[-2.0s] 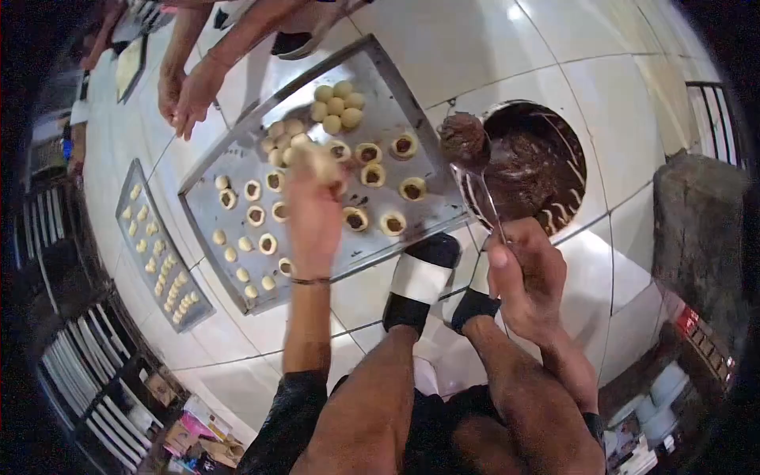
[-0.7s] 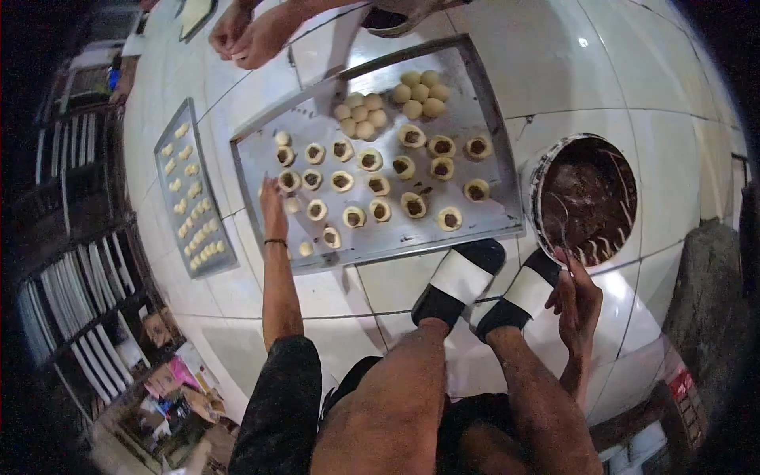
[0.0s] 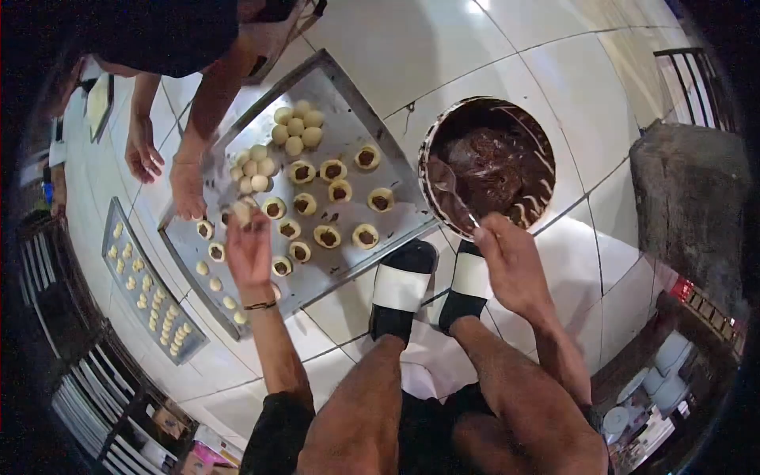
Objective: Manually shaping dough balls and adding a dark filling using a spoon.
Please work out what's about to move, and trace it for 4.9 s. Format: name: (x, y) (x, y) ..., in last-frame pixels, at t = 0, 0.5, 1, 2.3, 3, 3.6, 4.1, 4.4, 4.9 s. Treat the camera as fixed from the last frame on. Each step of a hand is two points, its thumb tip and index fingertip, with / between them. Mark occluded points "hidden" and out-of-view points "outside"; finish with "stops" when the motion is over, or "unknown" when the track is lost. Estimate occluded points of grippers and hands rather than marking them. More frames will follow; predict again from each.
metal spoon: (461, 204) (431, 210) (424, 245) (455, 212) (410, 250) (451, 247) (498, 180) (475, 182) (400, 204)
dough ball with dark filling: (242, 214) (278, 224) (324, 237) hidden (231, 276) stops
dough ball with dark filling: (201, 268) (201, 268) (201, 268) (213, 230) (397, 240) (196, 274) (203, 260) stops
dough ball with dark filling: (215, 284) (215, 284) (215, 284) (215, 284) (215, 284) (215, 284) (214, 285) (192, 254) (438, 218)
left hand: (230, 216)/(237, 205) (446, 257)/(452, 249) (269, 247)/(306, 223) (218, 231)/(220, 217) (366, 261)/(387, 248) (177, 274)/(185, 259) (197, 260)/(204, 246) (187, 256)/(191, 245) (444, 278)/(451, 246)
right hand: (476, 241)/(480, 244) (436, 259)/(425, 237) (473, 282)/(455, 256) (477, 241)/(480, 246) (435, 296)/(416, 276) (472, 289)/(464, 268) (520, 213)/(516, 209) (478, 207)/(481, 209) (418, 271)/(409, 255)

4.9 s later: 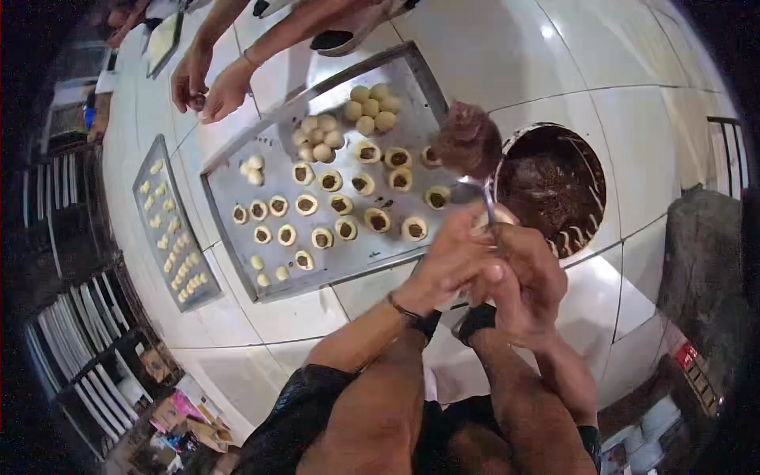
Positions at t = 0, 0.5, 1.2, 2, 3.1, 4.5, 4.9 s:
metal spoon: (486, 190) (444, 234) (513, 241) (515, 212) (488, 228) (517, 215) (504, 240)
dough ball with dark filling: (496, 218) (420, 217) (276, 255) stops
dough ball with dark filling: (256, 262) (256, 262) (255, 240) (253, 204) (255, 235) (250, 250) (250, 250)
dough ball with dark filling: (262, 280) (262, 280) hidden hidden hidden (480, 205) (470, 230)
left hand: (501, 267)/(511, 241) (380, 209)/(406, 201) (242, 259)/(247, 251) (254, 192)/(256, 183) (233, 238)/(250, 231) (483, 206)/(482, 183) (449, 223)/(463, 211)
right hand: (489, 252)/(484, 237) (481, 278)/(465, 249) (528, 289)/(521, 265) (524, 246)/(523, 250) (504, 273)/(495, 252) (512, 267)/(506, 256) (498, 241)/(490, 220)

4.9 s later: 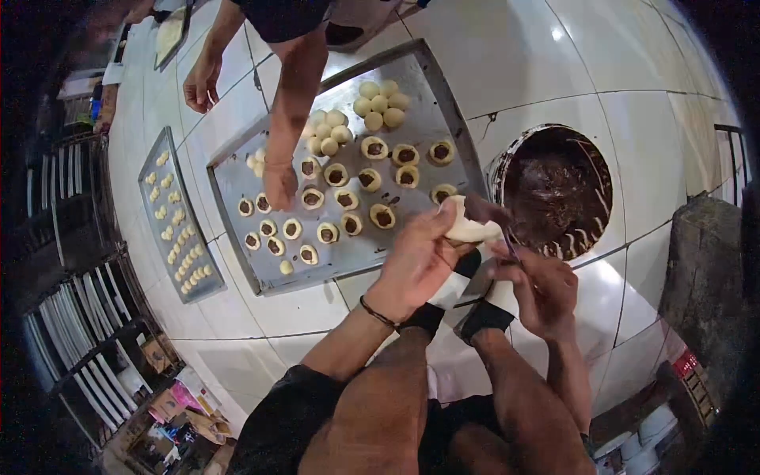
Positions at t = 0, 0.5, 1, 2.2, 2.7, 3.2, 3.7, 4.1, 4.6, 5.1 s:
metal spoon: (505, 235) (502, 244) (515, 237) (457, 179) (537, 234) hidden hidden hidden hidden hidden
dough ball with dark filling: (470, 224) (266, 232) (259, 256) (256, 263) stops
dough ball with dark filling: (286, 267) (286, 267) (286, 267) (438, 228) (338, 189) (404, 210) (432, 247) (361, 358) (287, 394) (317, 302)
left hand: (449, 215)/(465, 205) (239, 235)/(251, 227) (253, 241)/(257, 235) (430, 220)/(454, 212) (302, 191)/(328, 174) (368, 211)/(392, 197) (407, 289)/(425, 244) (329, 391)/(341, 340) (262, 422)/(268, 388) (308, 308)/(314, 269)
right hand: (499, 236)/(492, 214) (517, 291)/(511, 273) (528, 276)/(517, 258) (475, 239)/(470, 203) (547, 281)/(541, 257) (552, 217)/(549, 182) (440, 296)/(432, 249) (371, 428)/(338, 422) (284, 428)/(286, 419) (310, 318)/(303, 305)

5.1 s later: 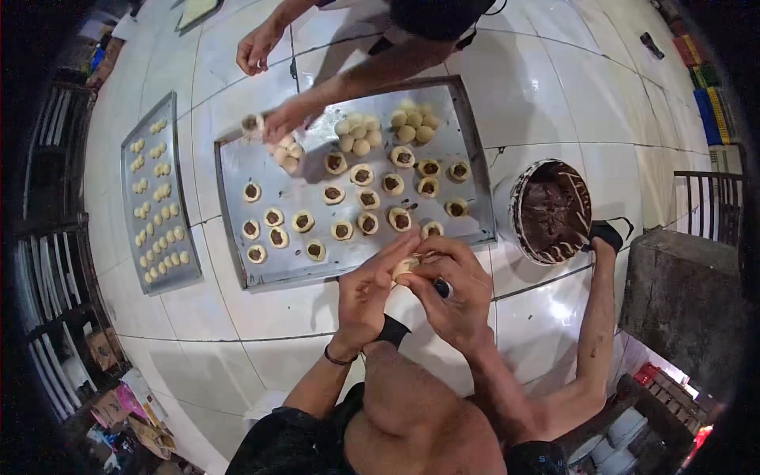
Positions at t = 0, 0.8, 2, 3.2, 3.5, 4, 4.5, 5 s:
dough ball with dark filling: (406, 268) (382, 252) (360, 234) (331, 223) stops
dough ball with dark filling: (342, 230) (342, 230) (342, 230) (391, 228) (397, 231) (404, 247) (399, 247) (402, 239)
left hand: (409, 269)/(413, 233) (381, 250)/(392, 237) (363, 247)/(364, 218) (373, 241)/(375, 208) (383, 236)/(387, 208) (393, 245)/(404, 214) (395, 246)/(409, 213) (389, 241)/(403, 213)
right hand: (407, 281)/(408, 264) (390, 262)/(387, 246) (380, 239)/(376, 228) (377, 241)/(391, 208) (393, 247)/(400, 229) (401, 255)/(406, 231) (394, 251)/(394, 228) (396, 256)/(403, 240)

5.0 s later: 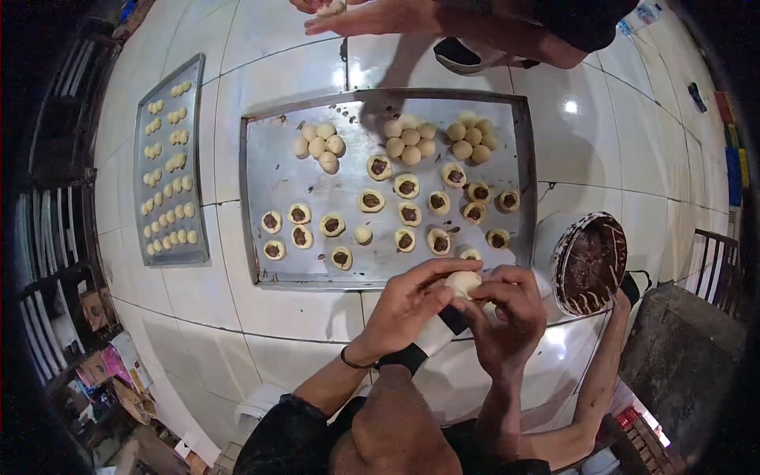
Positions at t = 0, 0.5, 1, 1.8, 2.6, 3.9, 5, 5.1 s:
dough ball with dark filling: (463, 285) (440, 299) (442, 274) hidden (381, 223) stops
dough ball with dark filling: (405, 240) (405, 240) (405, 240) (405, 240) (458, 270) (451, 266) (453, 286) (458, 275)
left hand: (454, 291)/(471, 258) (439, 294)/(456, 283) (443, 290)/(450, 261) (396, 242)/(397, 222) (447, 279)/(457, 250) (443, 273)/(447, 250) (450, 284)/(471, 248) (454, 284)/(470, 251)
right hand: (459, 307)/(470, 292) (445, 312)/(449, 295) (453, 298)/(460, 276) (486, 285)/(481, 262) (458, 288)/(470, 256) (456, 297)/(470, 277) (460, 298)/(467, 288) (463, 293)/(468, 284)

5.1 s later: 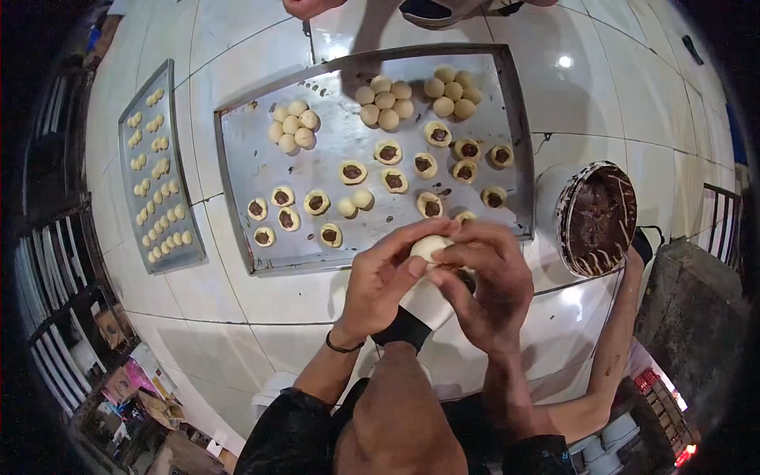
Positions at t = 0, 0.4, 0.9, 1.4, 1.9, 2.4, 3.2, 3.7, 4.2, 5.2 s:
dough ball with dark filling: (431, 251) (410, 256) (415, 263) (372, 194) stops
dough ball with dark filling: (394, 180) (394, 180) (394, 180) (394, 180) (390, 180) (401, 209) (427, 259) (438, 267) (433, 273) (423, 270)
left hand: (427, 261)/(443, 221) (405, 254)/(422, 241) (417, 267)/(431, 253) (375, 208)/(370, 188) (372, 205)/(363, 188) (394, 220)/(392, 188) (407, 248)/(422, 227) (415, 259)/(434, 233) (415, 277)/(452, 231) (431, 278)/(445, 262)
right hand: (437, 272)/(439, 262) (420, 277)/(417, 256) (432, 265)/(429, 252) (442, 247)/(441, 224) (400, 179)/(398, 172) (427, 211)/(421, 199) (437, 281)/(452, 251) (440, 289)/(446, 268) (438, 289)/(449, 278) (444, 281)/(441, 268)

